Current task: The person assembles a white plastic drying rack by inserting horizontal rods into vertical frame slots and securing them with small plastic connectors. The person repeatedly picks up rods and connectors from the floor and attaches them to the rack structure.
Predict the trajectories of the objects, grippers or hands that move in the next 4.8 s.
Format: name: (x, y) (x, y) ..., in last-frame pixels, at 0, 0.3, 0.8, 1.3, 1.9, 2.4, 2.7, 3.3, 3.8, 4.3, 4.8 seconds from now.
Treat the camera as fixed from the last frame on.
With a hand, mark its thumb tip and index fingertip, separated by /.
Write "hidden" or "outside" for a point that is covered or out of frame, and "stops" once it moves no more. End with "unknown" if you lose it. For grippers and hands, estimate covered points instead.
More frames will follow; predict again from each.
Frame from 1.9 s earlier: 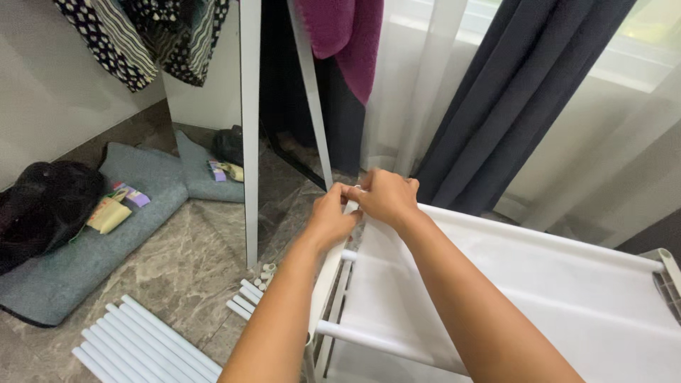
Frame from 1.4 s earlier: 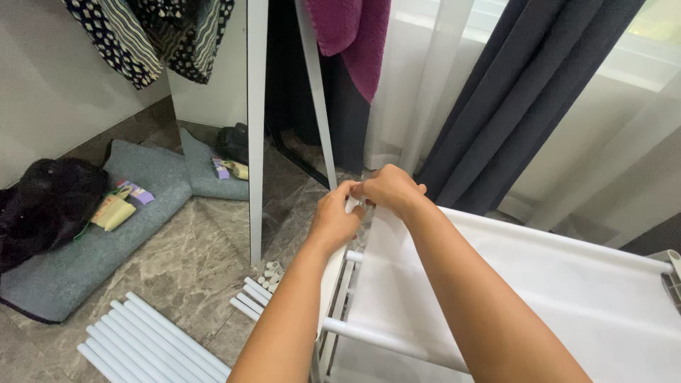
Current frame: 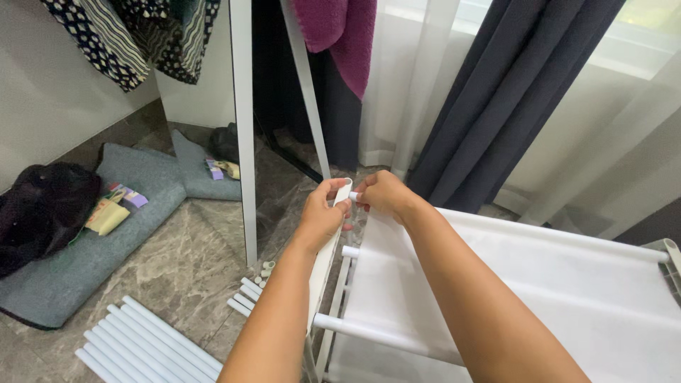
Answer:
white plastic rack with fabric shelves: (492, 301) (494, 300) (494, 300) (493, 301) (498, 303) (497, 304) (496, 305) (494, 301) (493, 297) (497, 306) (463, 293)
left hand: (350, 202)/(348, 182) (349, 202)/(347, 181) (350, 202)/(348, 181) (350, 201)/(349, 181) (343, 217)/(341, 226) (343, 224)/(339, 231) (345, 225)/(340, 231) (344, 221)/(340, 226) (343, 216)/(338, 220) (317, 229)/(336, 249) (310, 254)/(322, 253)
right hand: (359, 198)/(357, 200) (357, 196)/(353, 197) (360, 196)/(353, 194) (355, 196)/(356, 192) (347, 270)/(351, 249) (352, 254)/(352, 245) (351, 253)/(351, 241) (348, 248)/(347, 236) (346, 247)/(348, 238) (369, 250)/(365, 234) (620, 287)/(615, 270)

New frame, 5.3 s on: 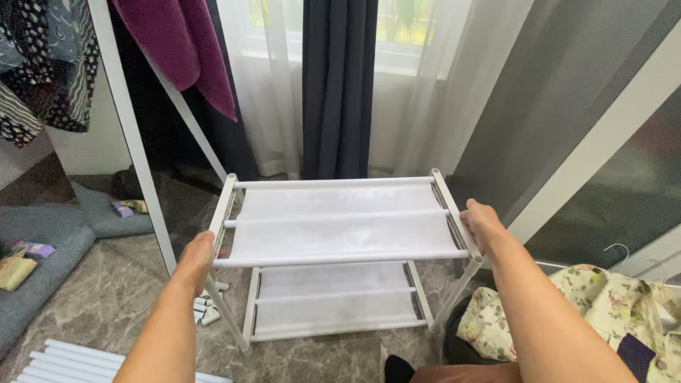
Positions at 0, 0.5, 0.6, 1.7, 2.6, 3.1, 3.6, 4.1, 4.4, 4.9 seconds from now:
white plastic rack with fabric shelves: (338, 239) (340, 240) (342, 239) (347, 233) (349, 233) (353, 235) (342, 238) (343, 237) (347, 237) (349, 234)
left hand: (208, 234)/(215, 234) (219, 228)/(228, 237) (221, 224)/(231, 234) (231, 220)/(238, 221) (235, 220)/(239, 222) (234, 216)/(232, 219) (229, 224)/(223, 223) (230, 222)/(219, 226) (223, 223)/(229, 226) (222, 232)/(243, 245)
right hand: (469, 202)/(457, 216) (393, 202)/(400, 200) (359, 204)/(362, 200) (242, 224)/(241, 217) (244, 223)/(240, 217) (281, 196)/(284, 185) (457, 213)/(458, 221) (473, 214)/(467, 225) (464, 210)/(465, 220) (287, 246)/(286, 239)

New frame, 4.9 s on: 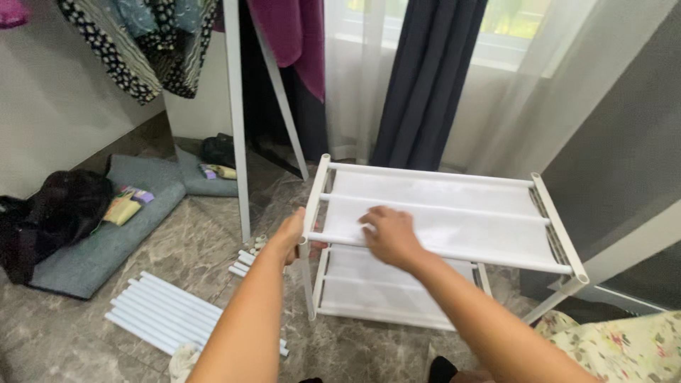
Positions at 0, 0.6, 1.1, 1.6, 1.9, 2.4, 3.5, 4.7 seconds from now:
left hand: (302, 207)/(318, 223) (303, 209)/(319, 227) (304, 212)/(321, 227) (311, 192)/(313, 203) (306, 184)/(302, 201) (307, 193)/(307, 199) (279, 200)/(301, 205) (322, 159)/(338, 173)
right hand: (366, 231)/(364, 224) (315, 241)/(315, 228) (317, 243)/(316, 233) (521, 196)/(518, 195) (565, 209)/(546, 223) (561, 215)/(549, 226) (588, 245)/(557, 249) (560, 189)/(533, 201)

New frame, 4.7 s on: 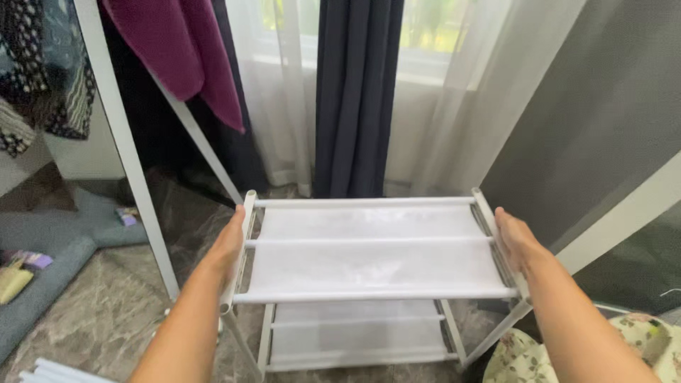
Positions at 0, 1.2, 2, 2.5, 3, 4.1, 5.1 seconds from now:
left hand: (240, 205)/(265, 215) (233, 190)/(255, 206) (235, 190)/(254, 198) (245, 199)/(267, 210) (338, 249)/(327, 223) (321, 290)/(305, 257) (146, 376)/(156, 373)
right hand: (499, 208)/(475, 221) (493, 187)/(475, 196) (483, 194)/(467, 207) (482, 200)/(472, 210) (393, 233)/(392, 215) (339, 271)/(340, 243) (184, 376)/(186, 374)

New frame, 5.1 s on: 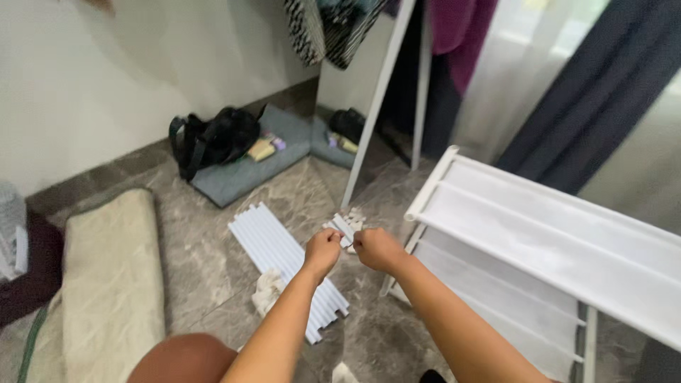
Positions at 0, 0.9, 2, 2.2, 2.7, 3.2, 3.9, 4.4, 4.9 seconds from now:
long white rod: hidden hidden (346, 86) (404, 70) (538, 54) (556, 35) (521, 53) (493, 52) (494, 53)
left hand: (338, 234)/(341, 237) (307, 266)/(311, 263) (358, 158)/(355, 154) (381, 154)/(384, 147) (411, 221)/(409, 205) (440, 190)/(440, 175) (441, 180)/(446, 163) stops
right hand: (360, 247)/(360, 248) (336, 278)/(339, 275) (354, 189)/(357, 175) (396, 162)/(400, 155) (457, 159)/(457, 153) (481, 118)/(485, 110) (471, 113)/(476, 107) (464, 113)/(471, 106) (462, 114)/(472, 111)

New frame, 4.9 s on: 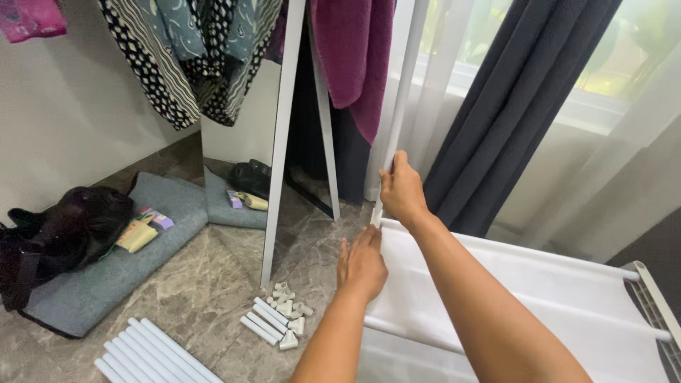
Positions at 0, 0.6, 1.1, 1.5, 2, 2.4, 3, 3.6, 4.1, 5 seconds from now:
long white rod: (402, 101) (400, 101) (419, 78) (465, 134) (336, 189) (328, 3) (475, 71) (428, 103) (400, 107) (400, 106)
left hand: (376, 257)/(377, 230) (375, 256)/(377, 229) (379, 247)/(374, 225) (303, 219)/(312, 226) (97, 76)/(112, 118) (413, 177)/(404, 154) (368, 252)/(374, 232) (373, 252)/(377, 229) stops
right hand: (382, 172)/(393, 167) (379, 162)/(393, 166) (395, 116)/(395, 117) (373, 182)/(359, 195) (439, 230)/(451, 204) (392, 220)/(403, 220) (398, 169)/(402, 177) (387, 168)/(394, 177) (377, 175)/(392, 180) (378, 175)/(389, 182)

